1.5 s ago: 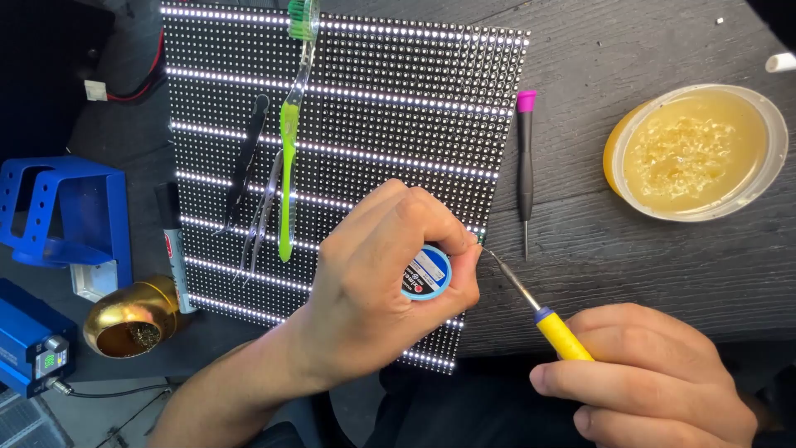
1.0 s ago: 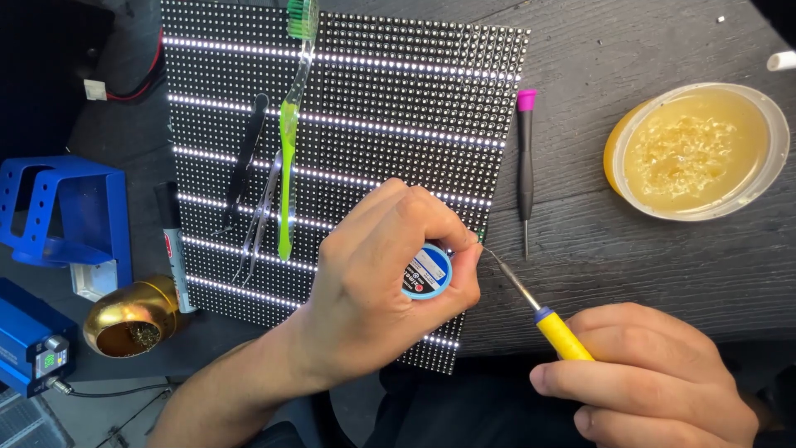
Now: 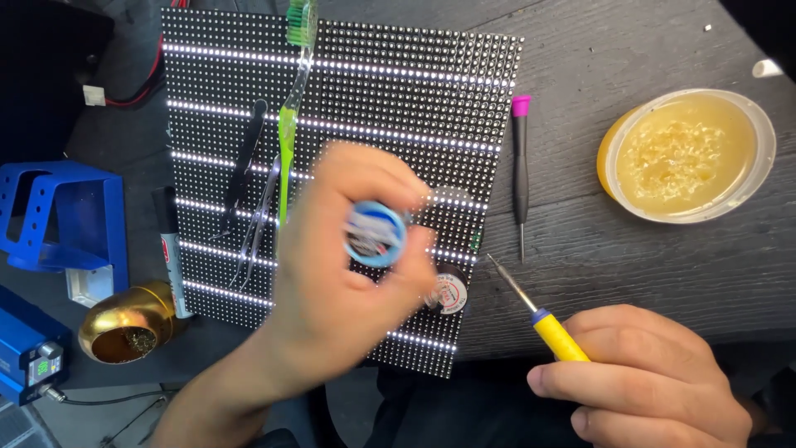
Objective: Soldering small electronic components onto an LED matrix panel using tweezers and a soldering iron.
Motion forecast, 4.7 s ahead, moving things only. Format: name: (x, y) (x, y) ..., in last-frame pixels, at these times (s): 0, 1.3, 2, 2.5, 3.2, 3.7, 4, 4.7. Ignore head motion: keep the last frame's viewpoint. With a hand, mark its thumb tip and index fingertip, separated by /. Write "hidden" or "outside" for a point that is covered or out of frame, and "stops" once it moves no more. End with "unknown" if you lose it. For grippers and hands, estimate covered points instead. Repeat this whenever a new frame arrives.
yellow-handled soldering iron: (552, 331) (545, 348) (551, 326) stops
blue solder wire spool: (374, 234) (194, 122) stops
black curved tweezers: (243, 164) (216, 175) (353, 236) (418, 245) (418, 238) stops
left hand: (424, 231)/(410, 200) (221, 206)/(197, 183) (387, 259)/(397, 239) (445, 252)/(448, 237) (449, 246)/(452, 234) stops
right hand: (585, 417)/(591, 425) outside/(586, 446) (582, 411)/(600, 418) (571, 407)/(588, 406) (566, 405)/(570, 394) (569, 398)/(543, 368) stops

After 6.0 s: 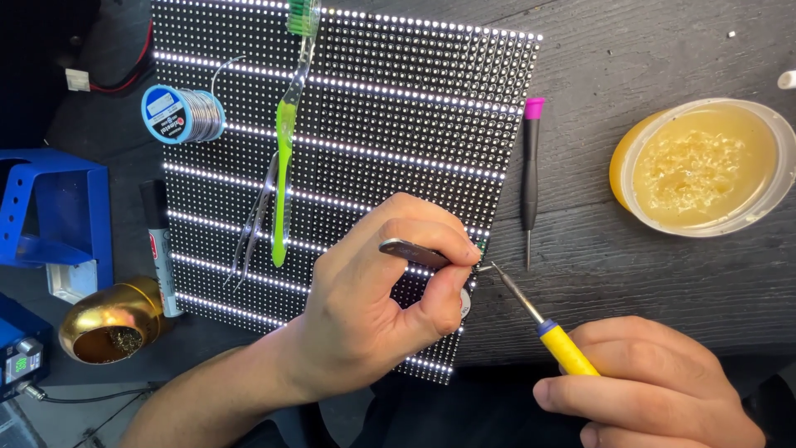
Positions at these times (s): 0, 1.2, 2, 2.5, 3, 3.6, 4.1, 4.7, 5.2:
yellow-handled soldering iron: (558, 341) (560, 343) (586, 358) (597, 370) (602, 368) (597, 364) (600, 359) (596, 355) (592, 353)
black curved tweezers: (429, 256) (428, 256) (356, 288) (445, 289) (443, 238) (392, 414) (412, 313) stops
left hand: (458, 264)/(467, 258) (459, 262)/(467, 256) (413, 299)/(403, 258) (478, 399)/(463, 314) (431, 271)/(464, 264) (466, 447)/(463, 376) (458, 319)/(442, 291) (454, 303)/(431, 293) (449, 290)/(428, 295)
right hand: (576, 436)/(600, 440) (579, 439)/(603, 443) outside outside outside outside outside outside outside

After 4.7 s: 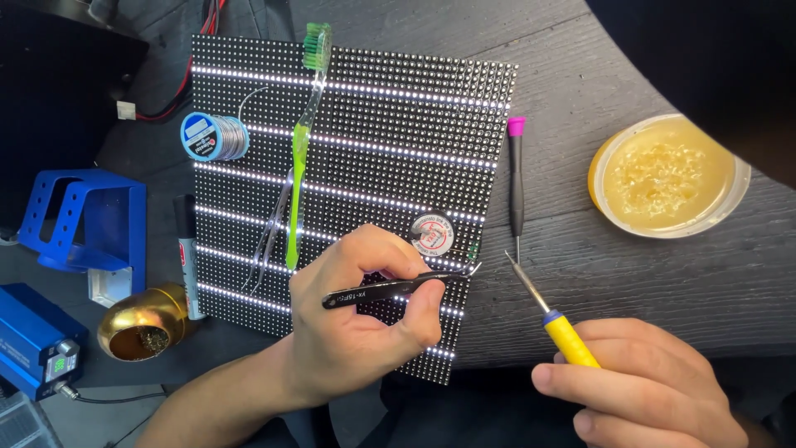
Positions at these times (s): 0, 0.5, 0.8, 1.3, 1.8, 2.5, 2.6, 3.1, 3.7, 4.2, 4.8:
yellow-handled soldering iron: (563, 333) (561, 333) (560, 333) (559, 333) (560, 331) (559, 327) (557, 327) (552, 326) stops
black curved tweezers: (398, 287) (396, 284) (394, 286) (390, 287) (390, 287) (412, 298) (418, 299) (424, 297) (425, 298) (429, 303) (435, 310)
left hand: (433, 282)/(411, 271) (429, 271)/(409, 273) (432, 271)/(407, 271) (430, 270)/(409, 269) (422, 276)/(408, 267) (449, 288)/(438, 274) (451, 290)/(445, 275) (457, 285)/(451, 269) (456, 287)/(450, 273) (461, 288)/(460, 273) (461, 292)/(467, 273)
right hand: (583, 428)/(593, 429) (576, 425)/(593, 428) (577, 429)/(591, 427) (580, 427)/(591, 428) (586, 427)/(586, 425) (576, 416)/(584, 417) (573, 416)/(590, 419) (575, 409)/(587, 423) (582, 408)/(591, 422) (581, 410)/(585, 419) (574, 409)/(593, 420)

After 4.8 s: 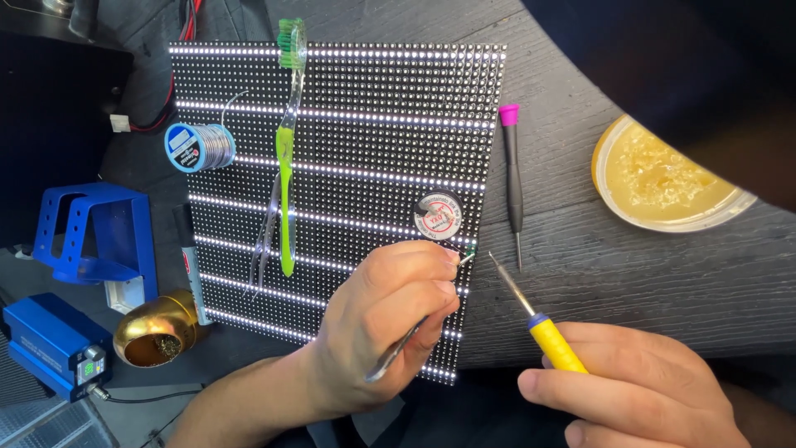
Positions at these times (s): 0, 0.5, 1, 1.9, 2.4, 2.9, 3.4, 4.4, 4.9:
yellow-handled soldering iron: (549, 336) (535, 336) (530, 333) stops
right hand: (573, 431)/(596, 442) (564, 432)/(578, 440) (567, 433)/(573, 435) stops

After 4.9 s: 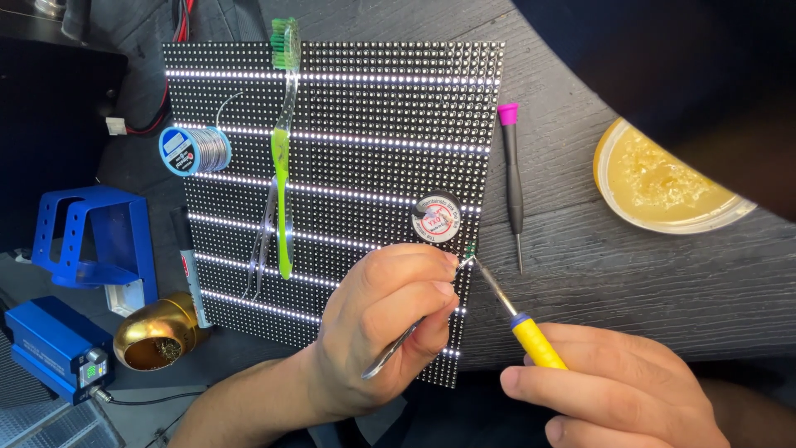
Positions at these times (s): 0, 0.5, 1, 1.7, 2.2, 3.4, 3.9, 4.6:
right hand: (565, 436)/(570, 441) (566, 435)/(571, 439) (565, 432)/(569, 440) (564, 436)/(569, 440) (571, 438)/(579, 435) (569, 434)/(581, 434) (557, 421)/(542, 382) (558, 416)/(563, 418)

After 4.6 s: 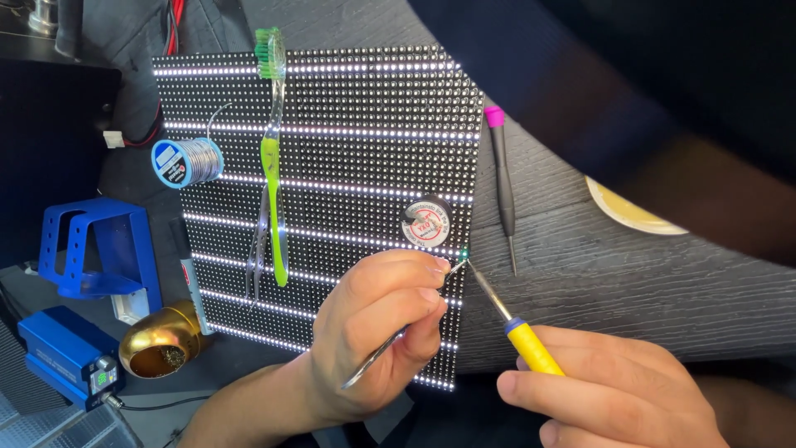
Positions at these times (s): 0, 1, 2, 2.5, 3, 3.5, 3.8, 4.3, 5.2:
right hand: (544, 425)/(549, 427) (540, 425)/(546, 424) (545, 423)/(526, 389) (539, 423)/(523, 384) (534, 424)/(519, 387) (534, 426)/(532, 407) (534, 425)/(525, 401) (544, 422)/(523, 385) (544, 428)/(522, 382)

